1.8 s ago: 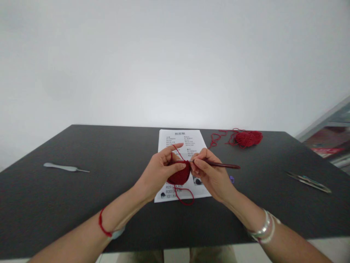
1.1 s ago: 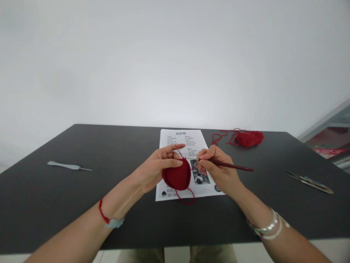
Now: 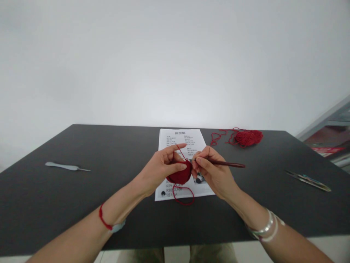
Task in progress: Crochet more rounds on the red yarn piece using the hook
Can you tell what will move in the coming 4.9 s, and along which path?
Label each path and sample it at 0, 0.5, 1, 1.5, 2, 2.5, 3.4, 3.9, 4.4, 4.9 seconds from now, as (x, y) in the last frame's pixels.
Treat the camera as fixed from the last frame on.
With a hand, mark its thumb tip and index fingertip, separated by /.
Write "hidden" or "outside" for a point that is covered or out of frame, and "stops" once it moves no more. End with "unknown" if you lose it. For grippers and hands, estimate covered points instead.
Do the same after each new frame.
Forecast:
red crocheted piece: (180, 173) (179, 173) (182, 175) (183, 171) (176, 166) (183, 176) (170, 188) (180, 177) (179, 175) (181, 172)
crochet hook with dark red handle: (215, 163) (225, 166) (215, 189) (216, 188) (223, 173) (207, 194) (221, 165) (215, 161) (223, 166) (219, 188)
left hand: (190, 165)/(188, 146) (189, 166)/(186, 146) (193, 164)/(187, 147) (193, 161)/(187, 145) (184, 160)/(184, 147) (196, 165)/(192, 148) (180, 177)/(189, 162) (190, 167)/(189, 151) stops
right hand: (197, 159)/(201, 162) (201, 163)/(207, 167) (194, 173)/(195, 179) (194, 169)/(195, 174) (198, 164)/(202, 165) (193, 173)/(191, 179) (200, 172)/(206, 169) (198, 159)/(203, 161) (199, 164)/(206, 168) (195, 171)/(197, 178)

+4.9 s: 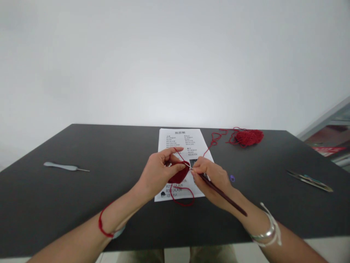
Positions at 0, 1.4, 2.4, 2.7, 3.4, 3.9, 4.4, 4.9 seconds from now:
red crocheted piece: (179, 173) (176, 168) (172, 176) (167, 185) (164, 194) (165, 194) (180, 177) (179, 176)
crochet hook with dark red handle: (217, 190) (224, 170) (221, 164) (220, 166) (219, 168) (214, 166) (212, 160) (219, 162)
left hand: (188, 166)/(187, 154) (183, 163)/(184, 144) (181, 166)/(185, 150) (176, 174)/(185, 160) (175, 180)/(187, 166) (177, 182)/(188, 170) (190, 168)/(191, 150) (187, 166)/(187, 152)
right hand: (194, 172)/(195, 180) (198, 166)/(203, 169) (196, 162)/(202, 163) (195, 172)/(202, 169) (195, 176)/(201, 173) (199, 170)/(206, 169) (196, 156)/(201, 162) (200, 159)/(206, 164)

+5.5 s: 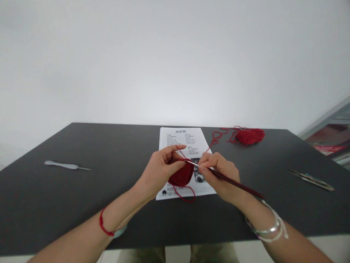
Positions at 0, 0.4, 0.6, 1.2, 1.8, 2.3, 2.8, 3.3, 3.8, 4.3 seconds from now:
crochet hook with dark red handle: (225, 178) (217, 158) (213, 157) (214, 157) (214, 158) (223, 164) (227, 173) (217, 189) (209, 193) (220, 165)
left hand: (188, 163)/(187, 148) (191, 164)/(190, 149) (191, 165)/(191, 151) (191, 165)/(189, 148) (191, 165)/(188, 145) (191, 166)/(189, 149) (188, 163)/(186, 147) (184, 159)/(186, 149) (192, 164)/(191, 150) (187, 157)/(181, 140)
right hand: (200, 167)/(205, 172) (202, 153)/(207, 160) (201, 153)/(207, 160) (201, 154)/(207, 160) (201, 155)/(206, 159) (202, 161)/(208, 166) (201, 164)/(206, 170) (194, 172)/(193, 179) (191, 173)/(186, 180) (198, 160)/(202, 163)

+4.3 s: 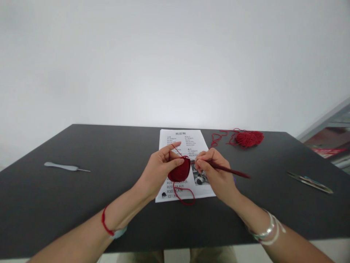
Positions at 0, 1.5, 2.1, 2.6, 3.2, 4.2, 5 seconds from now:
red crocheted piece: (179, 170) (181, 180) (171, 185) (168, 193) (180, 176) stops
crochet hook with dark red handle: (219, 167) (217, 172) (222, 167) (220, 166) (215, 162) (220, 188) (223, 184)
left hand: (187, 159)/(181, 142) (189, 166)/(189, 151) (182, 171)/(187, 157) (181, 179)/(189, 167) (188, 168)/(188, 155) (186, 163)/(184, 150) (188, 164)/(186, 152)
right hand: (198, 162)/(202, 165) (194, 167)/(198, 168) (198, 170)/(205, 169) (201, 172)/(207, 170) (201, 160)/(206, 164) (197, 170)/(199, 177) (198, 169)/(201, 175)

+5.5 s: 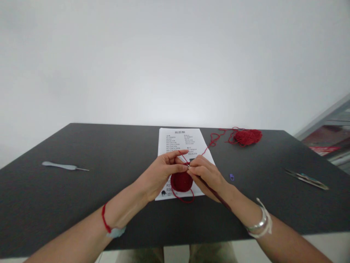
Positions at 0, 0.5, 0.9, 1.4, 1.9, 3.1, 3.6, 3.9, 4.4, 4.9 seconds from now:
red crocheted piece: (182, 180) (179, 170) (177, 168) (179, 176) (180, 179) (163, 193) (178, 178) (178, 175) (179, 175) (183, 176)
crochet hook with dark red handle: (210, 189) (213, 164) (219, 169) (209, 161) (214, 177) (218, 167) (211, 159) (215, 160) (223, 171) (212, 190)
left hand: (191, 167)/(190, 153) (188, 159)/(184, 143) (184, 160)/(184, 145) (188, 165)/(188, 149) (189, 165)/(190, 152) (176, 178)/(185, 167) (188, 167)/(189, 155) (187, 167)/(187, 154) stops
right hand: (190, 173)/(188, 180) (197, 158)/(202, 163) (197, 162)/(201, 167) (196, 158)/(201, 162) (191, 168)/(193, 169) (197, 175)/(203, 171) (195, 157)/(201, 160) (199, 159)/(205, 163) (198, 164)/(204, 168) (191, 171)/(191, 175)

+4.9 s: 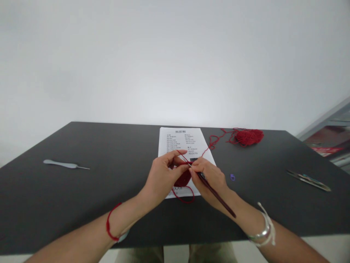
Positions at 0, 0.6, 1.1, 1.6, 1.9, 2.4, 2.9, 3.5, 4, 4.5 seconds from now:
red crocheted piece: (183, 176) (180, 169) (178, 168) (179, 171) (181, 177) (175, 174) (169, 182) (178, 178) (177, 176) (180, 173)
crochet hook with dark red handle: (212, 191) (216, 165) (220, 167) (217, 162) (212, 184) (221, 167) (221, 166) (211, 161) (218, 163) (217, 187)
left hand: (189, 165)/(187, 153) (189, 160)/(186, 146) (184, 159)/(184, 146) (184, 161)/(185, 147) (190, 165)/(188, 147) (182, 162)/(184, 148) (178, 169)/(184, 157) (186, 168)/(188, 156) (186, 165)/(186, 154) (187, 162)/(185, 151)
right hand: (191, 171)/(191, 176) (196, 160)/(200, 163) (197, 161)/(201, 165) (198, 160)/(204, 164) (191, 167)/(193, 171) (195, 162)/(201, 163) (197, 169)/(204, 168) (196, 160)/(202, 162) (198, 160)/(204, 164) (194, 169)/(196, 176)

